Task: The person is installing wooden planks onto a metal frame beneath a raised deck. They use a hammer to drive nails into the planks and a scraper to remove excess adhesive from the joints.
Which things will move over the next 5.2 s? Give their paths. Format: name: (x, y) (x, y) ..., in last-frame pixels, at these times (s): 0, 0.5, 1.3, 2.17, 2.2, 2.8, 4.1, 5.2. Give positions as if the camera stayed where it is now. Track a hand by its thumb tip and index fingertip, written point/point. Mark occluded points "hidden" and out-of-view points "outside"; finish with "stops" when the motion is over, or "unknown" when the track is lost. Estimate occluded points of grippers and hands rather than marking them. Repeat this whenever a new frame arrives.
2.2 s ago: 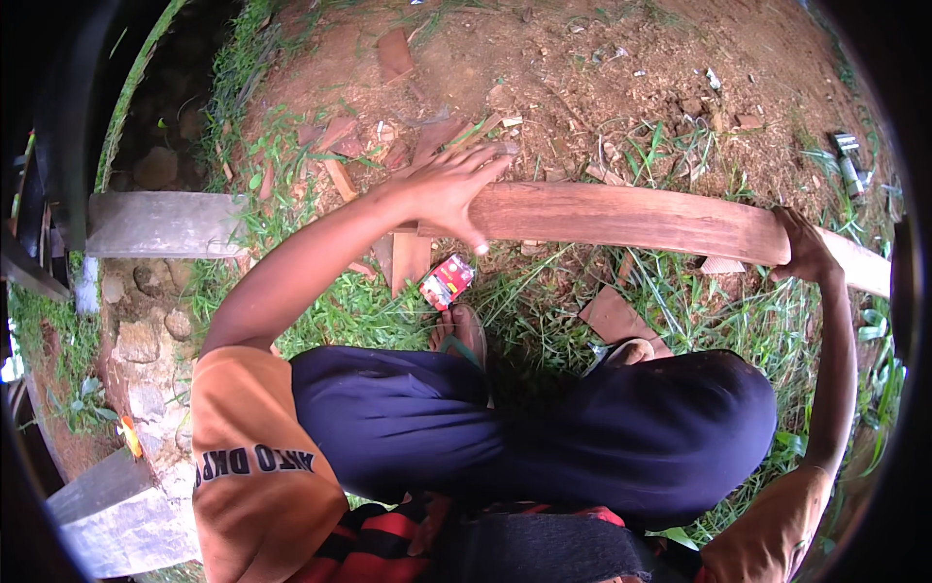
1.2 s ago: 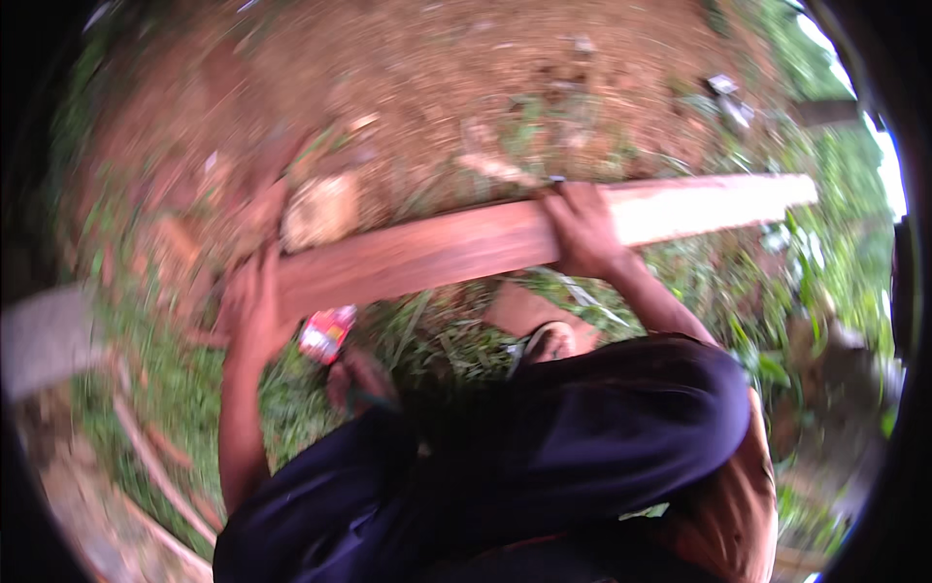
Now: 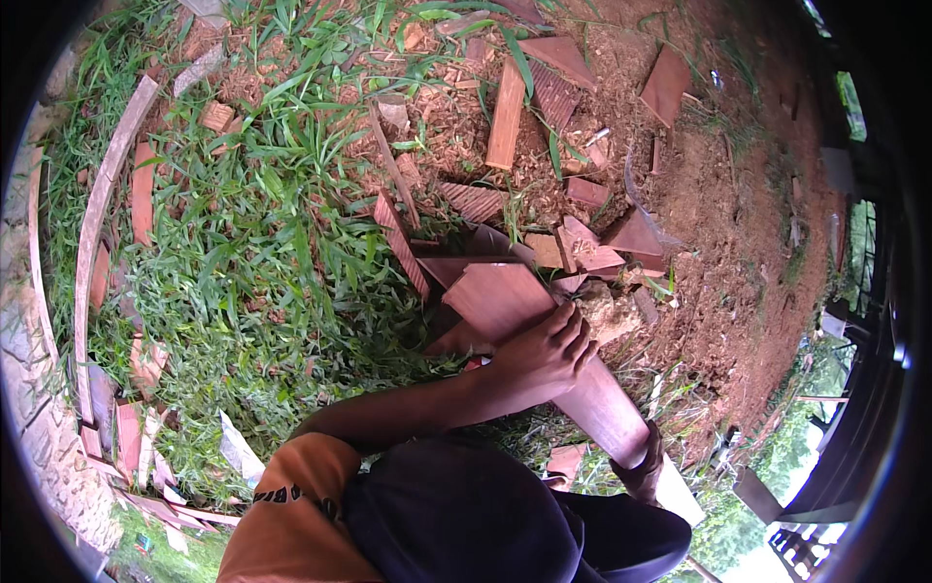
short reddish-brown wooden plank with pointed end: (588, 391) (626, 343) (584, 392) (566, 385) (566, 380) (575, 369) (566, 382) (569, 385)
left hand: (571, 370)/(586, 342) (626, 335)/(632, 321) (559, 420)/(593, 358) (564, 397)/(592, 360) (564, 397)/(594, 357) (559, 369)/(608, 349) (556, 367)/(585, 344) (554, 366)/(584, 338)
right hand: (614, 460)/(654, 423) (657, 429)/(662, 416) (612, 475)/(650, 441) (593, 420)/(629, 393) (591, 421)/(628, 392) (592, 425)/(646, 395) (593, 430)/(631, 400) (589, 433)/(633, 397)

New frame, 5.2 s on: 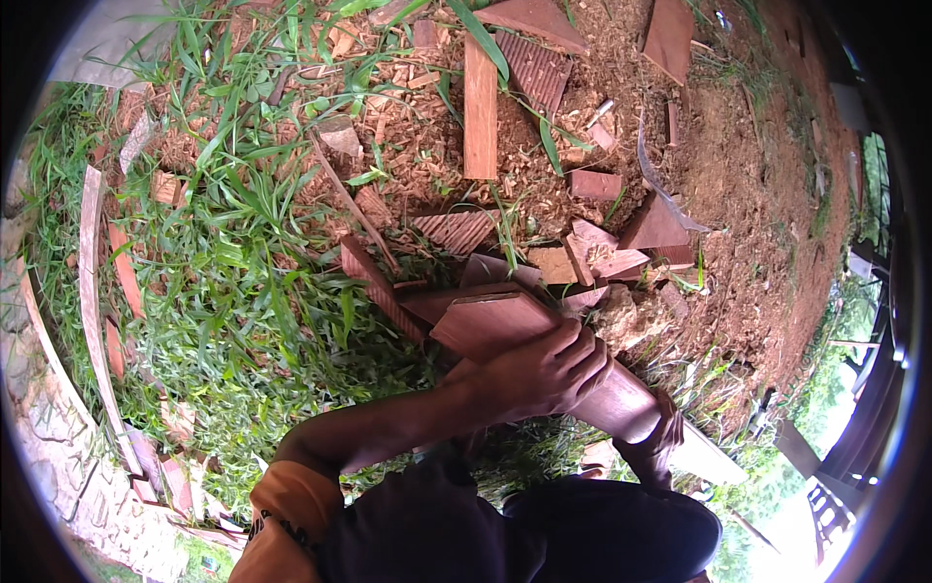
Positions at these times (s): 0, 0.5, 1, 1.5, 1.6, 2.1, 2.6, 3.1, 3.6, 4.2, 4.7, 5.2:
short reddish-brown wooden plank with pointed end: (594, 391) (594, 381) (526, 347) (540, 360) (541, 358) (537, 356) (538, 340) (545, 352) (602, 360) (611, 393) (628, 381) (641, 359)
left hand: (574, 382)/(605, 350) (574, 381)/(604, 348) (542, 375)/(589, 353) (493, 355)/(562, 311) (484, 353)/(553, 305) (487, 358)/(553, 309) (524, 379)/(587, 331) (559, 382)/(593, 337) (575, 379)/(611, 345) (578, 381)/(606, 350) (584, 372)/(608, 342) (590, 372)/(609, 340)
right hand: (621, 427)/(664, 391) (620, 428)/(663, 391) (616, 428)/(667, 393) (661, 456)/(696, 428) (661, 455)/(696, 427) (659, 452)/(693, 427) (657, 452)/(696, 418) (647, 414)/(661, 392) (662, 415)/(670, 404) (662, 422)/(671, 410) (672, 414)/(679, 402) (676, 407)/(683, 396)

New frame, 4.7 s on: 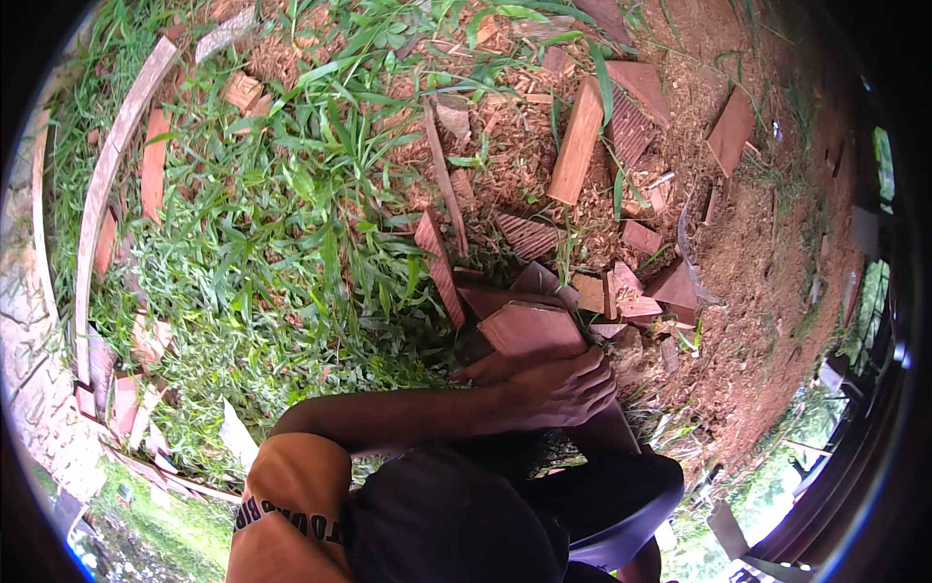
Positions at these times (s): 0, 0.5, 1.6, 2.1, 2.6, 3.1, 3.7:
short reddish-brown wooden plank with pointed end: (594, 423) (611, 405) (589, 317) stops
left hand: (580, 395)/(609, 374) (586, 397)/(611, 372) (630, 439)/(707, 382) unknown
right hand: (637, 457)/(642, 450) (642, 452)/(647, 446) (711, 558)/(725, 547) unknown

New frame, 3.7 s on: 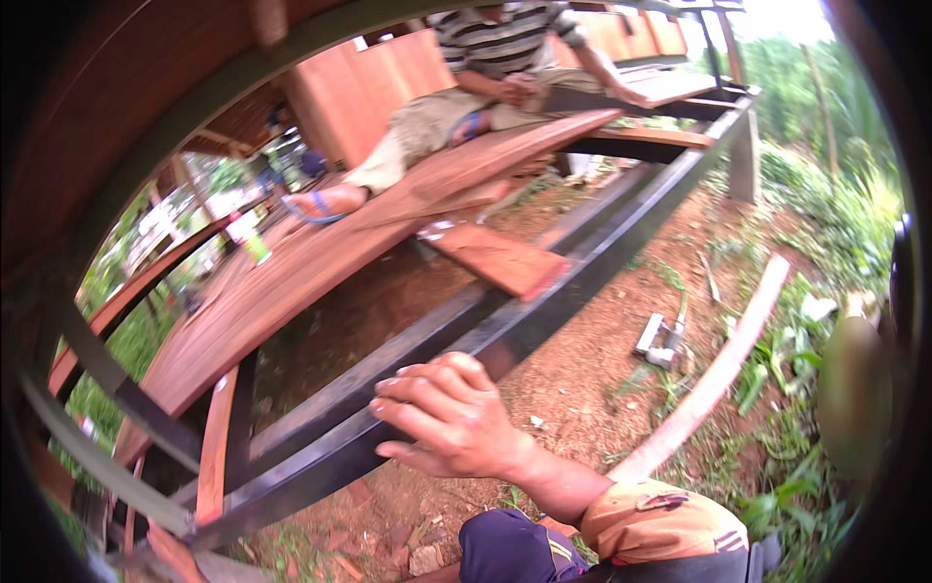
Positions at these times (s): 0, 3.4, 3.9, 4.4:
left hand: (150, 522)/(144, 512) (128, 506)/(127, 498) unknown

